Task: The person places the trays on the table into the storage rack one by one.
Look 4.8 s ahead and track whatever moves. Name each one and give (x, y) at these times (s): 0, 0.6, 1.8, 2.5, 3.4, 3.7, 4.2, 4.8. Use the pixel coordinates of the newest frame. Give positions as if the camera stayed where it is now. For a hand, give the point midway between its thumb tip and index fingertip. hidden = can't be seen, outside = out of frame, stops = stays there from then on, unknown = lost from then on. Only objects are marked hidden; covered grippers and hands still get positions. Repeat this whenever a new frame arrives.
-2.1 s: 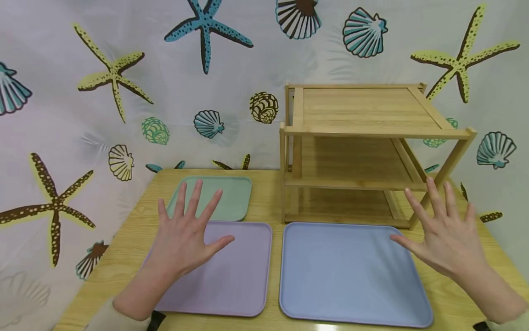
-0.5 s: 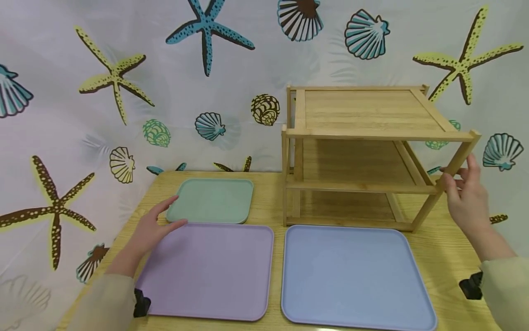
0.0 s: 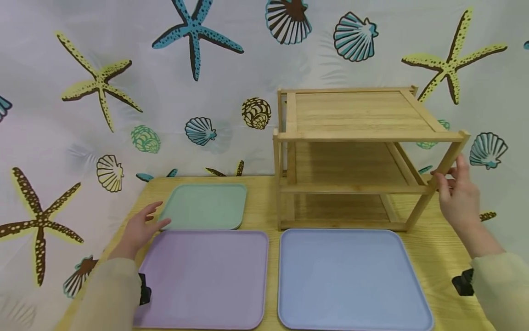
small mint green tray: (203, 206) (205, 207) (205, 211) (188, 204) (207, 142) (246, 128) (288, 123) (315, 119)
left hand: (164, 206) (165, 211) (163, 214) (146, 221) (150, 168) (182, 153) (221, 142) (250, 127)

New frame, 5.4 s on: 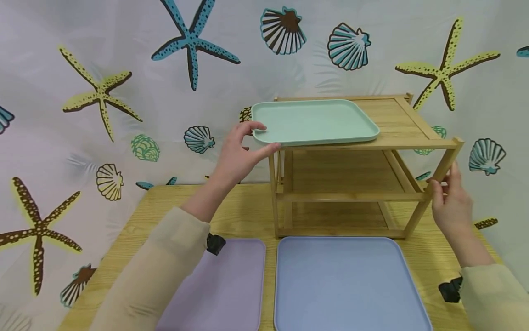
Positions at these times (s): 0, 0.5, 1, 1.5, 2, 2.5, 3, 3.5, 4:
small mint green tray: (314, 121) (329, 119) (344, 115) (349, 114) stops
purple tray: (203, 286) (203, 286) (203, 286) (203, 286) (203, 286) (203, 286) (203, 286) (203, 286) (192, 290)
left hand: (258, 141) (272, 137) (284, 133) (285, 129) (239, 180) (186, 246) (143, 261) (143, 268) (139, 268)

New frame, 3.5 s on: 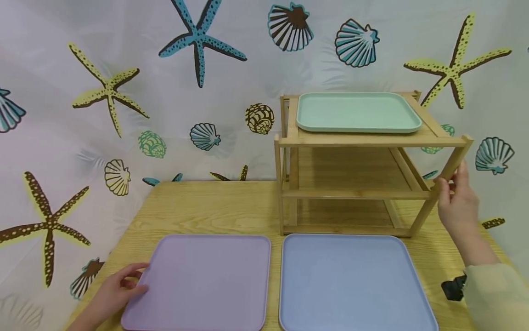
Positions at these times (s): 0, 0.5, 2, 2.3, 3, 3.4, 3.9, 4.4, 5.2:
purple tray: (203, 281) (201, 281) (207, 280) (230, 277) (301, 262) (328, 250) (350, 238) (365, 227) (358, 197)
left hand: (148, 264) (145, 263) (148, 259) (163, 257) (217, 244) (239, 235) (262, 227) (276, 216) (276, 196)

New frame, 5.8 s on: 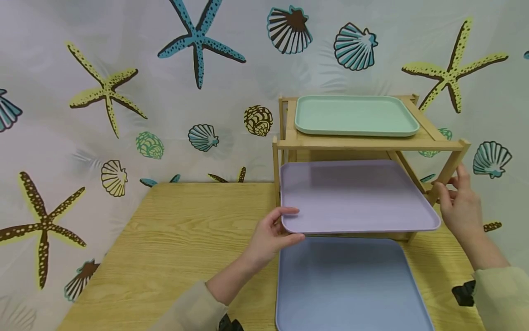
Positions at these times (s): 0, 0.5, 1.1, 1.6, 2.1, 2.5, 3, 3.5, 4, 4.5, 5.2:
purple tray: (354, 196) (354, 186) (350, 171) (348, 166) stops
left hand: (284, 218) (284, 212) (285, 195) (287, 188) (283, 192) (268, 223) (252, 249) (264, 264) (268, 270) (266, 270) (268, 266)

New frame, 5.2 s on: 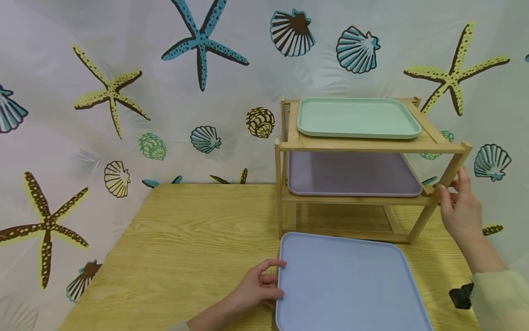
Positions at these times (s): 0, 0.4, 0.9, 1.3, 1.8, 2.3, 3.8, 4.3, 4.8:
blue tray: (349, 288) (349, 287) (351, 286) (357, 287) (359, 270) (354, 250) (349, 238) (349, 232) (349, 225)
left hand: (270, 267) (270, 267) (270, 265) (272, 268) (274, 255) (277, 241) (291, 260) (287, 254) (283, 247)

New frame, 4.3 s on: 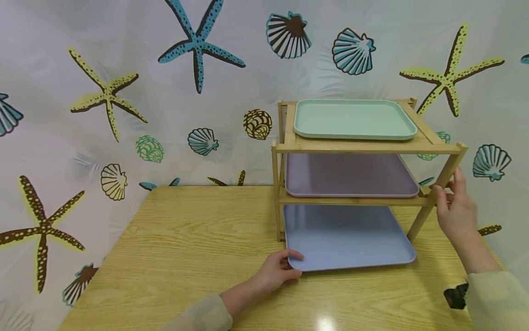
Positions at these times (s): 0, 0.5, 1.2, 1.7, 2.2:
blue tray: (346, 233) (346, 226) (343, 217) stops
left hand: (285, 255) (281, 248) (281, 231) (283, 227) (284, 226)

